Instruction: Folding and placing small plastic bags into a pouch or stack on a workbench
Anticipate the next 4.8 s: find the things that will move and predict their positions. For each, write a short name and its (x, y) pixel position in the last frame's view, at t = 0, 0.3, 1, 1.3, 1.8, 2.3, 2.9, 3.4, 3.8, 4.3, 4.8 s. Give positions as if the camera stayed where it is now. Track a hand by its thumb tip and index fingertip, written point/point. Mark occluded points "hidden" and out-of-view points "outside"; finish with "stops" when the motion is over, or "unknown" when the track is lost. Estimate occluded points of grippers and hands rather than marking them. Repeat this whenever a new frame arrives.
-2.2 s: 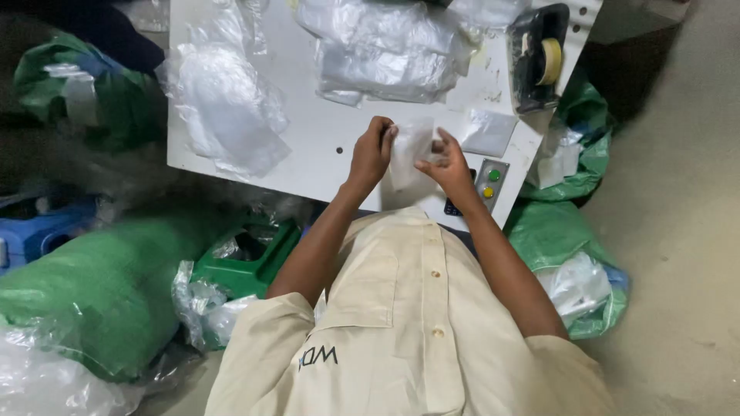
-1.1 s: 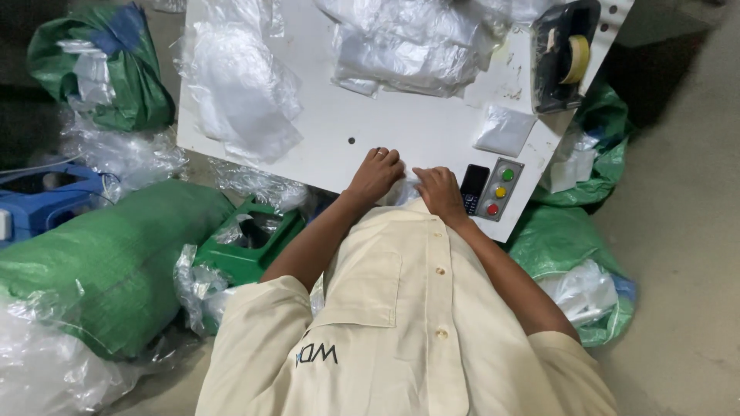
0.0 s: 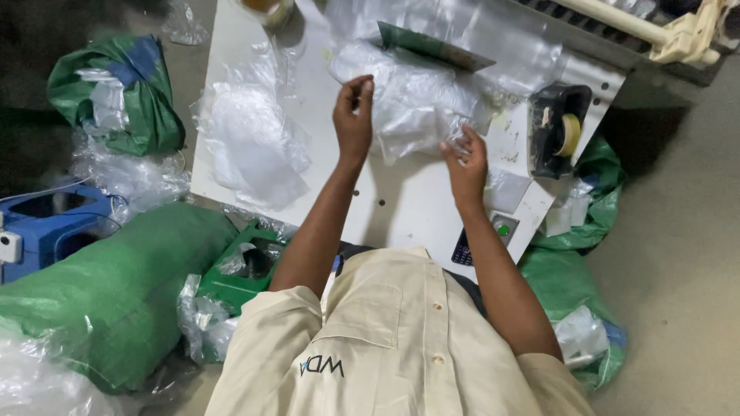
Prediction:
black tape dispenser: (557, 131) (557, 131) (557, 131) (557, 131) (557, 131) (549, 113) stops
bundle of small clear plastic bags: hidden hidden (316, 1) (416, 188) (398, 194) stops
bundle of small clear plastic bags: hidden hidden (517, 93) (527, 179) (507, 196) (429, 214) (428, 241) (427, 266) (431, 263) (415, 276) (430, 213)
left hand: (369, 85)/(370, 77) (336, 5)/(321, 23) (340, 28)/(322, 14) (404, 180)/(400, 167) (464, 199)/(478, 194) (429, 239)/(417, 229) (434, 281)/(429, 261) (431, 273)/(409, 293) (424, 273)/(416, 276) (415, 295)/(408, 256) (418, 241)/(397, 219)
right hand: (443, 146)/(467, 128) (543, 87)/(531, 87) (523, 105)/(551, 98) (517, 175)/(535, 180) (496, 199)/(499, 198) (531, 145)/(571, 137) (446, 267)/(450, 233) (441, 269)/(449, 242) (434, 274)/(431, 255) (437, 283)/(423, 281) (441, 232)/(446, 218)

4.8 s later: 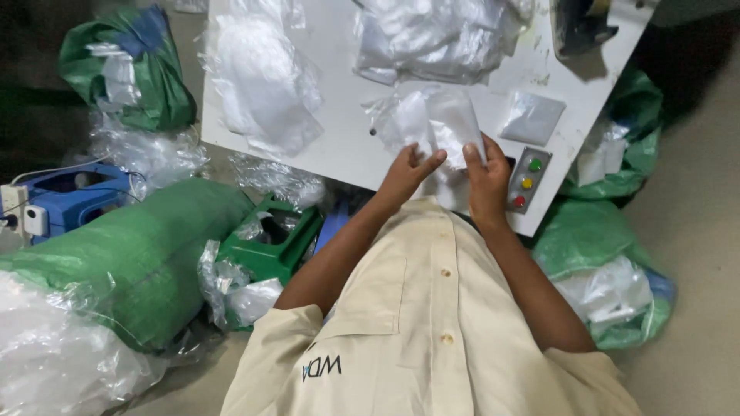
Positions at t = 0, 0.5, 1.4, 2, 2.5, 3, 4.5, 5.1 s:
bundle of small clear plastic bags: (401, 120) (401, 120) (401, 120) (401, 120) (401, 120) (401, 120) (444, 141) (439, 148)
bundle of small clear plastic bags: (454, 129) (444, 146) (414, 156) (442, 167) (459, 160) (490, 174) stops
left hand: (443, 154)/(418, 144) (380, 130)/(380, 131) (377, 133)/(376, 133) (434, 136)/(433, 146) (491, 176)/(490, 172) (414, 147)/(394, 157) (419, 160)/(416, 165) (373, 127)/(372, 125)
right hand: (468, 144)/(473, 131) (435, 155)/(440, 142) (411, 161)/(422, 152) (440, 175)/(437, 164) (463, 186)/(460, 185) (475, 135)/(487, 116) (464, 165)/(490, 135) (426, 157)/(433, 144)

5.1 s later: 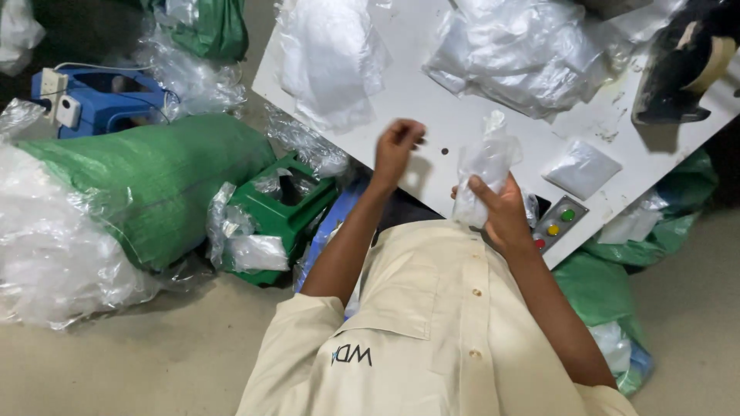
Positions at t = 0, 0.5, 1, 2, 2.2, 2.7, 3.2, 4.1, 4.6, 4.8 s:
bundle of small clear plastic bags: (483, 176) (490, 170) (471, 160) (458, 173) (473, 164) (459, 158) (449, 178) (473, 159) (493, 147) (499, 155)
left hand: (422, 128)/(420, 127) (376, 108)/(350, 103) (448, 142)/(447, 155) (499, 195)/(496, 196) (475, 182)/(466, 174) (452, 171)/(453, 157) (447, 178)/(453, 166) (477, 154)/(476, 155) (491, 153)/(498, 154) (497, 160)/(503, 162)
right hand: (467, 179)/(477, 168) (463, 173)/(478, 162) (459, 163)/(472, 162) (465, 190)/(466, 184) (499, 169)/(496, 164) (466, 169)/(469, 163) (449, 187)/(473, 160) (641, 132)/(650, 130) (661, 128)/(665, 151) (632, 134)/(628, 145)

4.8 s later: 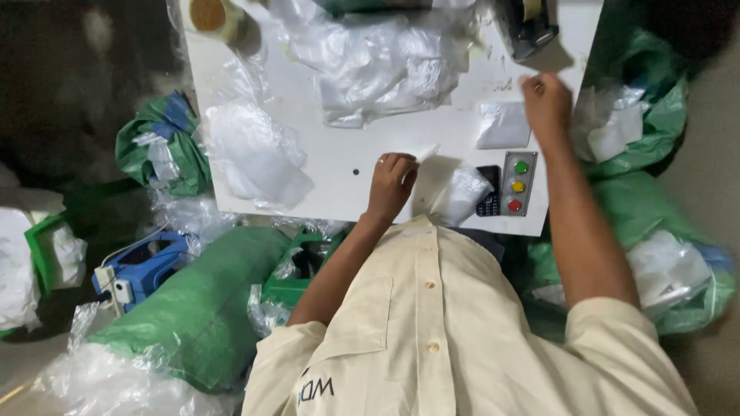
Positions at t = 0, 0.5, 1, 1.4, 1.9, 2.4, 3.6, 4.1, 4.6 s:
bundle of small clear plastic bags: (423, 157) (451, 166) (508, 127) (508, 134) (508, 134) (508, 134) (508, 134) (508, 134) (492, 127)
bundle of small clear plastic bags: (462, 194) (462, 194) (446, 185) (423, 181) (421, 201) (422, 205) (427, 162) (451, 166) (492, 121)
left hand: (413, 167)/(415, 167) (443, 160)/(436, 159) (438, 183)/(436, 175) (417, 185)/(417, 177) (417, 200)/(413, 190) (416, 199)/(410, 195) (424, 169)/(424, 174) (438, 166)/(433, 165) (438, 168)/(436, 172)
right hand: (523, 77)/(529, 86) (451, 157)/(465, 160) (475, 162)/(485, 148) (430, 205)/(425, 174) (428, 195)/(431, 186) (426, 198)/(429, 193) (555, 69)/(564, 80) (443, 162)/(462, 158) (489, 143)/(500, 99)

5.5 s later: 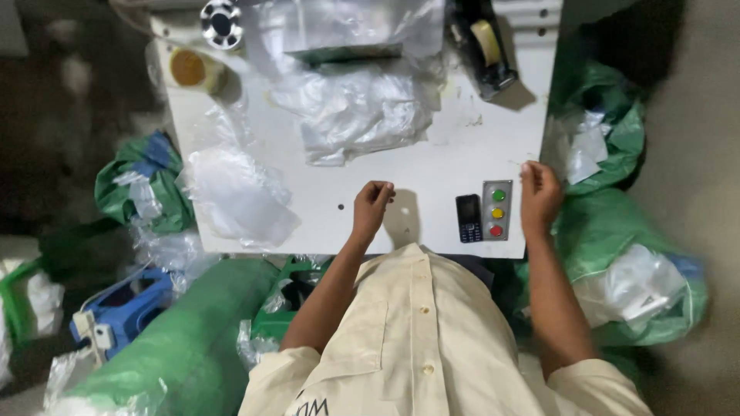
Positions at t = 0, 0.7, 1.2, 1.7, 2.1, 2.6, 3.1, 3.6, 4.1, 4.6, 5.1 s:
bundle of small clear plastic bags: hidden hidden hidden hidden hidden (246, 33) (397, 190) (380, 176) stops
bundle of small clear plastic bags: hidden hidden hidden hidden hidden (416, 23) (470, 142) (453, 174) (412, 242) (394, 218) (407, 198)
left hand: (391, 183)/(391, 188) (375, 201)/(365, 195) (377, 200)/(366, 193) (309, 123)/(316, 131) (246, 48)/(254, 63) (259, 34)/(241, 36) (379, 185)/(369, 162) (424, 188)/(431, 184) (397, 259)/(383, 279) (398, 226)/(386, 223) (297, 212)/(298, 214)
right hand: (526, 166)/(528, 163) (415, 195)/(422, 209) (419, 193)/(424, 208) (439, 147)/(446, 131) (440, 9)/(434, 21) (410, 35)/(426, 21) (456, 162)/(478, 164) (461, 190)/(459, 173) (427, 250)/(427, 227) (396, 224)/(400, 219) (390, 215)/(399, 199)

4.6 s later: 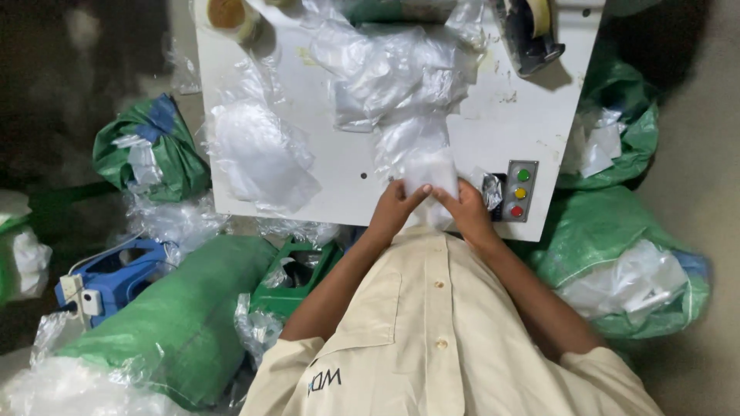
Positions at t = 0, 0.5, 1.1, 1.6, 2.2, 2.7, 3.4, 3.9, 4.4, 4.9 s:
black keypad phone: (496, 196) (496, 196) (496, 196) (496, 196) (496, 196) (496, 196) (496, 196) (496, 196) (463, 151) (275, 80)
bundle of small clear plastic bags: (407, 141) (407, 141) (407, 141) (407, 141) (407, 141) (407, 141) (445, 156) (467, 220) (433, 222) (355, 240)
bundle of small clear plastic bags: (430, 183) (447, 162) (412, 178) (433, 178) (449, 192) (455, 215) hidden hidden hidden hidden
left hand: (437, 187)/(418, 189) (325, 173)/(325, 176) (321, 174)/(320, 173) (396, 161)/(400, 170) (429, 172)/(431, 175) (440, 181)/(437, 184) (443, 186)/(432, 174) (454, 247)/(456, 237) (420, 250)/(423, 236) (352, 268)/(352, 257)
right hand: (432, 188)/(435, 185) (429, 177)/(436, 164) (397, 188)/(409, 179) (429, 179)/(443, 171) (447, 182)/(445, 179) (471, 207)/(467, 194) (548, 160)/(556, 160) (510, 208)/(514, 193) (466, 157)/(475, 152) (283, 83)/(290, 71)

